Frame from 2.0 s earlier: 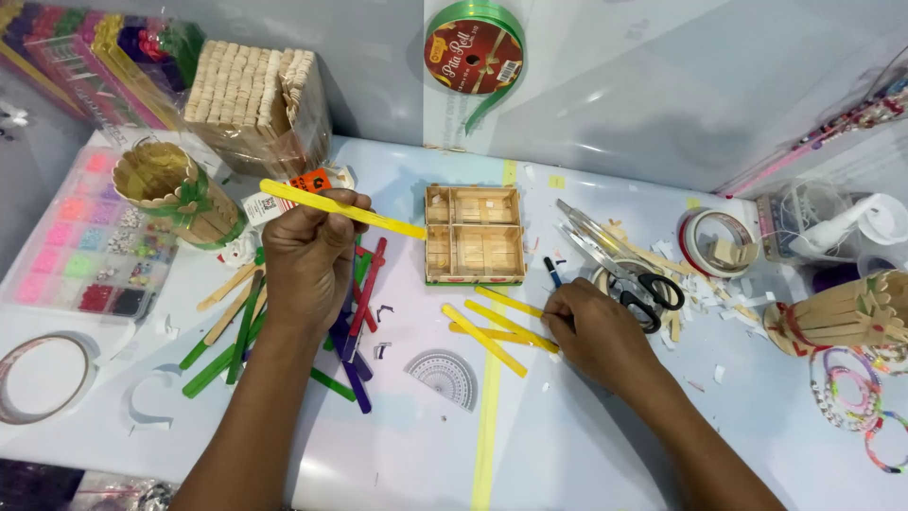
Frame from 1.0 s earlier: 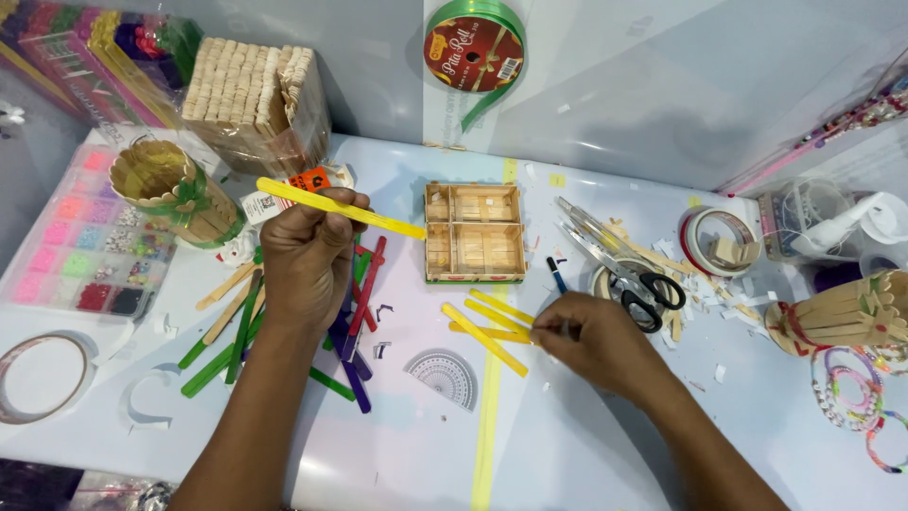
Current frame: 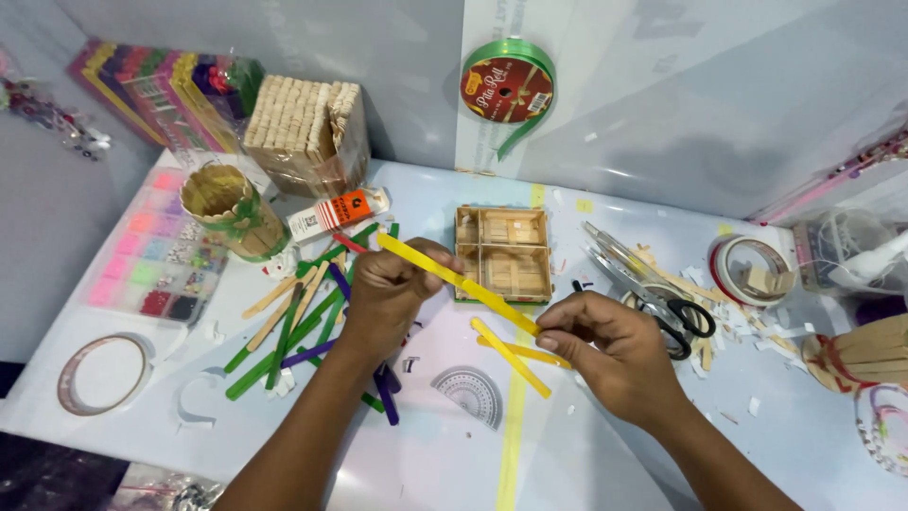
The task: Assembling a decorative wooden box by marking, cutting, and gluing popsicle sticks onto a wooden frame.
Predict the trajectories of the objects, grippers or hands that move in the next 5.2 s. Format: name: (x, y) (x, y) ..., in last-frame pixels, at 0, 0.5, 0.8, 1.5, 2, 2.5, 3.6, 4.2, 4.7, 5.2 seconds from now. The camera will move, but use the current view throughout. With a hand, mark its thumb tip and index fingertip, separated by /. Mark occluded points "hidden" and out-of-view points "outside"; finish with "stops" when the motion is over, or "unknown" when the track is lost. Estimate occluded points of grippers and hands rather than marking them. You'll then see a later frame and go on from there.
stack of yellow popsicle sticks: (443, 273) (441, 279) (443, 280) (439, 269) (450, 273) (459, 276) (497, 285) hidden hidden (505, 296)
left hand: (446, 278)/(449, 268) (445, 286)/(450, 273) (448, 290)/(451, 275) (427, 267)/(432, 254) (449, 275)/(455, 266) (465, 277)/(471, 261) (497, 293)/(501, 276) (508, 304)/(526, 283) (512, 306)/(529, 286) (513, 308)/(514, 298)
right hand: (543, 340)/(542, 328) (520, 332)/(522, 324) (514, 330)/(525, 323) (496, 314)/(502, 284) (487, 306)/(490, 279) (486, 295)/(481, 277) (492, 313)/(485, 302) (503, 325)/(493, 317) stops

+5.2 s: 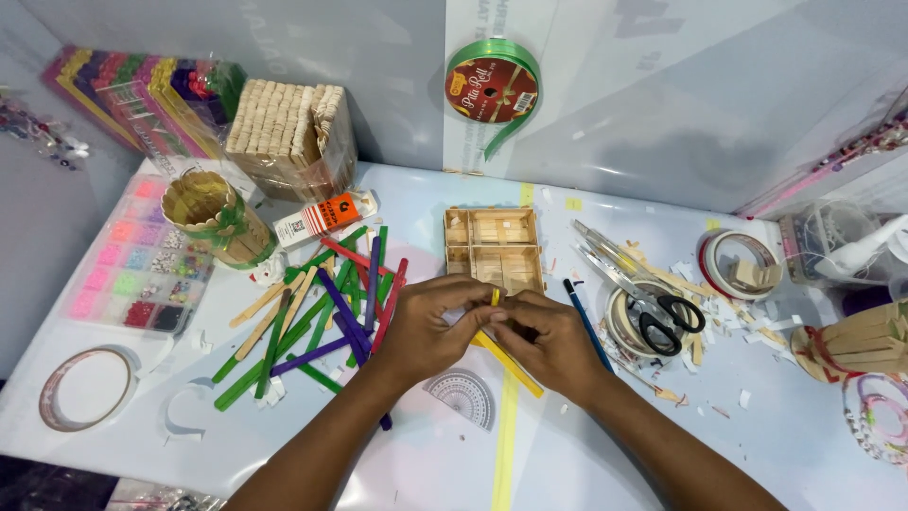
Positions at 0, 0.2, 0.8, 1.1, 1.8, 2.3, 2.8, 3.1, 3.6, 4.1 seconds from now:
stack of yellow popsicle sticks: (495, 297) (482, 293) (491, 299) (504, 325) (525, 340) (526, 340) (499, 325) (497, 311) (497, 307) (506, 295)
left hand: (503, 309)/(504, 299) (489, 292)/(488, 280) (490, 299)/(487, 275) (504, 333)/(508, 326) (508, 362)/(521, 364) (528, 370)/(525, 369) (486, 342)/(479, 330) (469, 328)/(463, 305) (468, 325)/(462, 300) (466, 312)/(460, 272)
right hand: (489, 325)/(483, 314) (493, 325)/(485, 311) (504, 313)/(503, 302) (522, 301)/(521, 292) (536, 312)/(540, 295) (534, 315)/(536, 299) (544, 318)/(548, 306) (557, 317)/(557, 304) (552, 318)/(550, 300) (563, 308)/(562, 295)

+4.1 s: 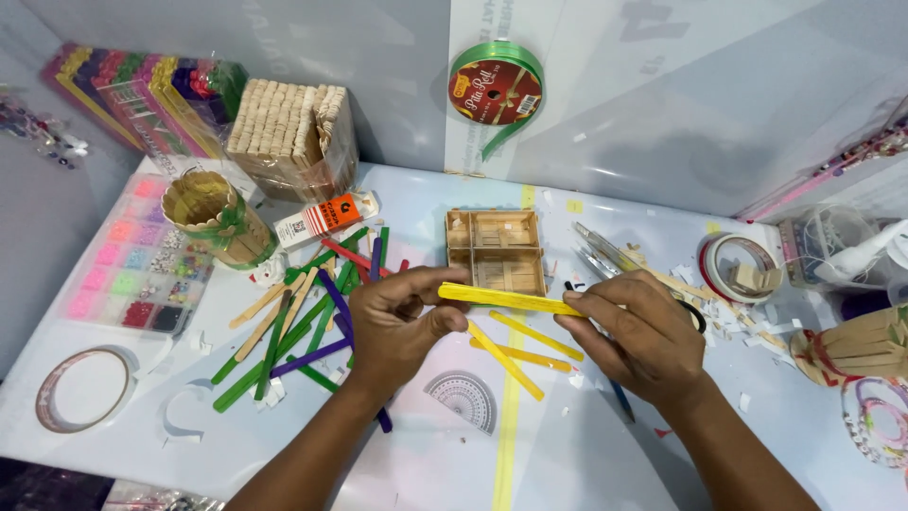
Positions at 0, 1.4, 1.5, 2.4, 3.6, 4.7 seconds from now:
stack of yellow popsicle sticks: (509, 299) (510, 304) (509, 305) (485, 323) (507, 324) (518, 339)
left hand: (469, 316)/(463, 276) (473, 311)/(465, 291) (473, 312)/(465, 293) (490, 327)/(485, 318) (500, 345)/(496, 334) (528, 361)/(531, 347)
right hand: (566, 313)/(566, 300) (578, 309)/(573, 301) (578, 309)/(574, 301) (552, 341)/(558, 331) (541, 295)/(533, 294) (522, 327)/(510, 300)

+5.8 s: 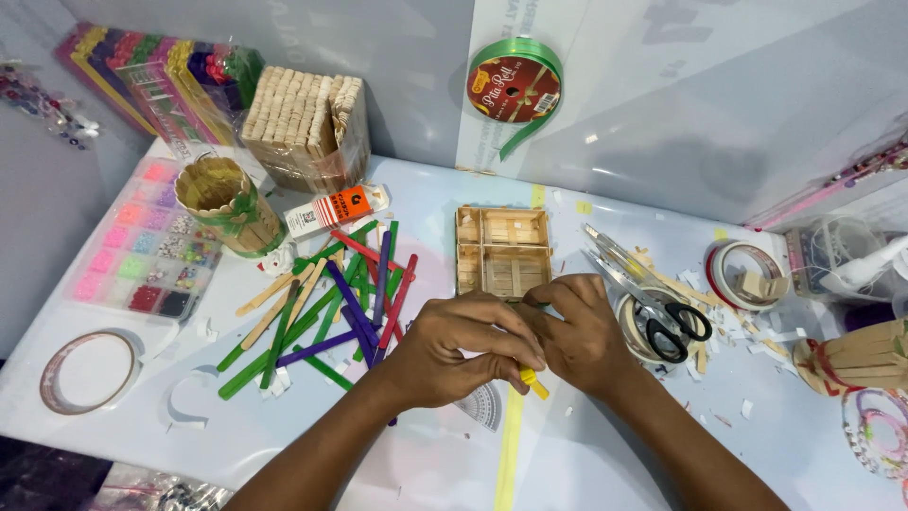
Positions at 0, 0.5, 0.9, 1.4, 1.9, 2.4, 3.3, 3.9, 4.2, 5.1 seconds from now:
stack of yellow popsicle sticks: (528, 375) (495, 304) (411, 246) (411, 245) (484, 335) (504, 388) (490, 355) (483, 294) (505, 318) (534, 320)
few loose yellow popsicle sticks: (541, 390) (541, 390) (508, 346) (499, 353) (521, 193) (375, 170) (353, 290) (367, 273) stops
left hand: (539, 381)/(541, 372) (497, 309)/(491, 278) (399, 239)/(386, 219) (398, 237)/(388, 217) (497, 326)/(491, 315) (522, 395)/(522, 364) (507, 356)/(504, 335) (487, 285)/(476, 269) (506, 299)/(493, 280) (474, 269)/(461, 239)
right hand: (529, 321)/(519, 316) (511, 330)/(506, 308) (518, 366)/(536, 325) (530, 366)/(532, 361) (554, 208)/(560, 199) (409, 179)/(409, 182) (361, 254)/(344, 258) (499, 328)/(490, 308) (510, 341)/(502, 329) (537, 344)/(530, 342)

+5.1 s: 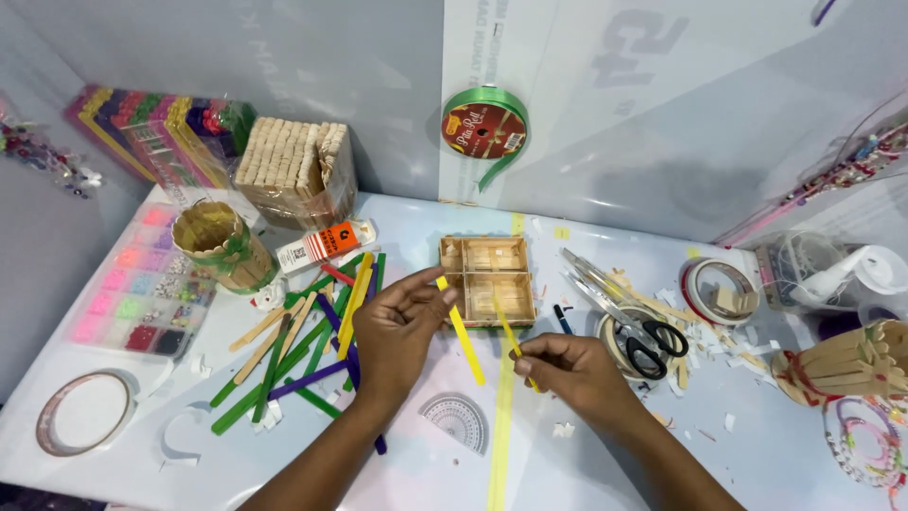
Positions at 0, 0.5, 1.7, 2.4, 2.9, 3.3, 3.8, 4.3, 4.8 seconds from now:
stack of yellow popsicle sticks: (514, 341) (491, 393) (499, 391) stops
short cut yellow stick: (461, 332) (476, 301) (536, 292) (495, 342) (493, 347) (490, 356) (502, 316) (497, 313) (494, 315)
left hand: (453, 295)/(441, 267) (434, 286)/(420, 278) (448, 308)/(459, 295) (437, 311)/(453, 297) (436, 306)/(451, 291) (436, 303)/(446, 291) (430, 321)/(442, 301) (439, 326)/(446, 304) (439, 325)/(449, 306)
right hand: (519, 365)/(512, 363) (514, 392)/(509, 385) (557, 333)/(552, 321) (539, 359)/(526, 350) (517, 397)/(522, 388) (531, 376)/(530, 372) (550, 318)/(540, 318) (545, 311)/(536, 311) (542, 308)/(534, 308)

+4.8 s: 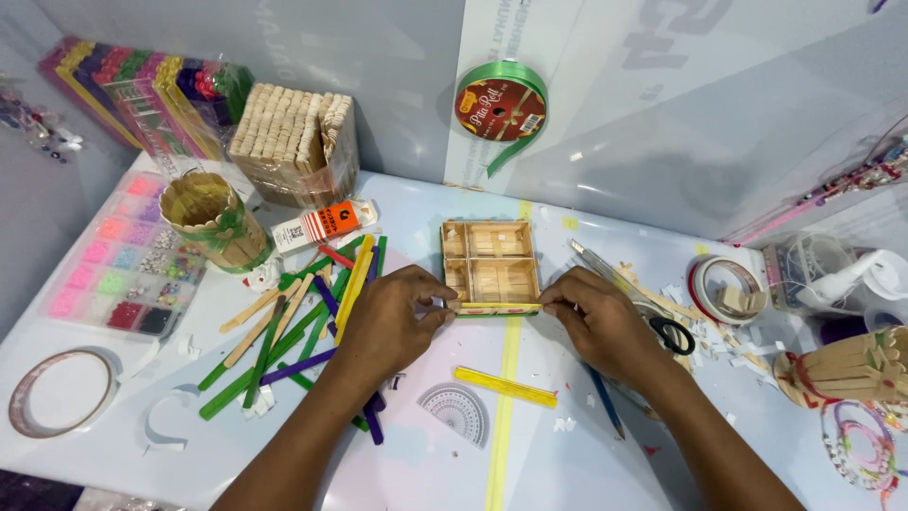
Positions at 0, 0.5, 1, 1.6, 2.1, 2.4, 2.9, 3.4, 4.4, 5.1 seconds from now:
stack of yellow popsicle sticks: (505, 386) (505, 386) (505, 386) (505, 386) (505, 386) (505, 386) (496, 389) (494, 372) stops
short cut yellow stick: (499, 307) (494, 311) (491, 310) (492, 306) (504, 309) (519, 358) (511, 359) stops
yellow popsicle stick: hidden hidden hidden hidden hidden hidden hidden hidden (488, 386) (498, 326)
left hand: (442, 315)/(453, 295) (443, 315)/(456, 303) (442, 316)/(455, 309) (436, 311)/(452, 292) (445, 315)/(452, 297) (451, 320)/(461, 303) (456, 303)/(461, 284) (444, 294)/(445, 274) (471, 309)/(480, 289) (425, 266)/(432, 247)
right hand: (550, 301)/(542, 301) (542, 310)/(535, 312) (536, 309)/(529, 310) (538, 308)/(528, 307) (548, 319)/(538, 322) (564, 361)/(558, 364) (524, 405)/(527, 394) (526, 386)/(529, 386) (527, 400)/(520, 394) (536, 368)/(526, 360)

